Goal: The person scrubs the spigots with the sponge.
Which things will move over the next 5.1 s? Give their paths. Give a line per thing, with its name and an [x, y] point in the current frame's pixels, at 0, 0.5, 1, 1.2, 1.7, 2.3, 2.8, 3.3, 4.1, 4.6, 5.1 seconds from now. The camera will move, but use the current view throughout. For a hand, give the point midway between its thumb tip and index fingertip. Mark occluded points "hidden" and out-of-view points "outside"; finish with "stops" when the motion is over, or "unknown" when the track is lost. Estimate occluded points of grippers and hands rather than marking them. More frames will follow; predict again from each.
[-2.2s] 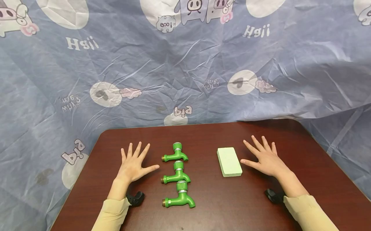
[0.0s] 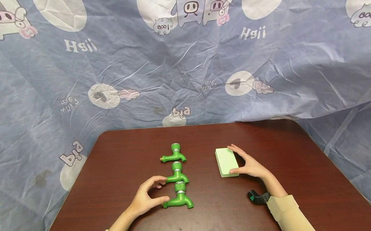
green spigot: [180, 199] [180, 199] [180, 199] [180, 199] [180, 199] [180, 197] [179, 196] [179, 196] [177, 184] [180, 169] [183, 163]
pale green sponge: [227, 162] [227, 162] [227, 162] [228, 162] [227, 163] [228, 162] [229, 159] [228, 160] [226, 158] [223, 156] [217, 155]
left hand: [171, 189] [173, 194] [174, 200] [174, 201] [174, 201] [174, 202] [173, 200] [173, 201] [172, 190] [175, 176] [178, 170]
right hand: [233, 160] [232, 160] [231, 162] [232, 162] [232, 163] [232, 162] [233, 160] [233, 160] [231, 156] [229, 154] [224, 153]

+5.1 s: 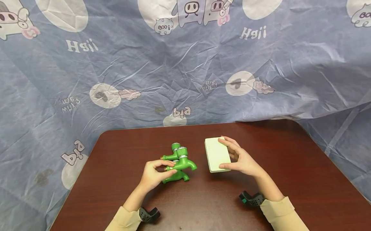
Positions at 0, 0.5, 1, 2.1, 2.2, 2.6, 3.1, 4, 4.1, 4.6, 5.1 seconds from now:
green spigot: [184, 163] [187, 161] [190, 152] [189, 152] [189, 152] [189, 151] [190, 154] stops
pale green sponge: [217, 155] [209, 154] [205, 148] [205, 149] [204, 150] [207, 154] [201, 157] [201, 155] stops
left hand: [178, 170] [182, 167] [185, 157] [186, 158] stops
right hand: [224, 152] [215, 152] [211, 146] [211, 148] [211, 149] [213, 151] [209, 155] [208, 153] stops

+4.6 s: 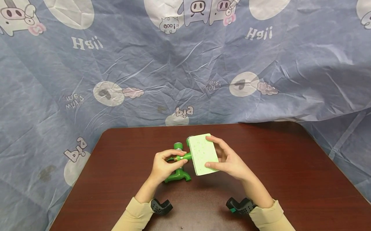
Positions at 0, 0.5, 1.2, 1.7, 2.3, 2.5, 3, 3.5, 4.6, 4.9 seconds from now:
pale green sponge: [204, 155] [205, 153] [208, 151] [208, 152] [210, 152] [207, 152] [211, 153] [206, 162] [210, 161] [207, 164]

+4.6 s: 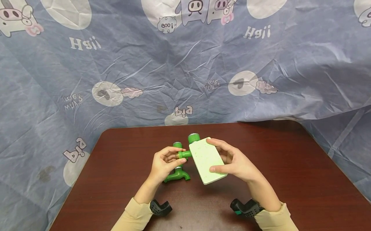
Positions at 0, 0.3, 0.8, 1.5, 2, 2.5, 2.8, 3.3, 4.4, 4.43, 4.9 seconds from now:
pale green sponge: [208, 160] [205, 163] [216, 154] [212, 157] [215, 156] [209, 158] [209, 156] [210, 156] [210, 155] [209, 155] [203, 160]
right hand: [213, 156] [210, 158] [221, 150] [218, 153] [220, 151] [214, 154] [214, 153] [215, 152] [216, 151] [215, 151] [208, 155]

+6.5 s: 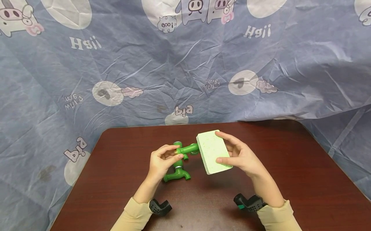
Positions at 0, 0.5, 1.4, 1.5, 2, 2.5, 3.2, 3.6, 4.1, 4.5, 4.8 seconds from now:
pale green sponge: [214, 152] [211, 157] [209, 156] [206, 158] [208, 154] [211, 155] [208, 156] [206, 156] [207, 154] stops
right hand: [220, 148] [216, 152] [215, 151] [211, 153] [214, 150] [217, 150] [213, 153] [211, 152] [212, 150] stops

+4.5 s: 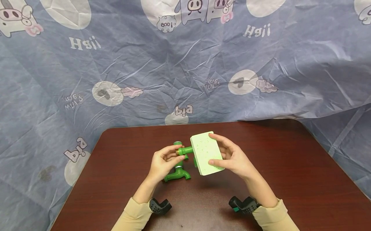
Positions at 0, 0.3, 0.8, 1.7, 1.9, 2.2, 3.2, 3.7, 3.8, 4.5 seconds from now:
pale green sponge: [208, 153] [208, 153] [209, 155] [212, 152] [209, 152] [205, 159] [212, 154] [203, 160] [202, 162] [202, 163]
right hand: [213, 150] [213, 150] [215, 151] [218, 147] [215, 148] [210, 155] [216, 151] [208, 156] [207, 157] [208, 159]

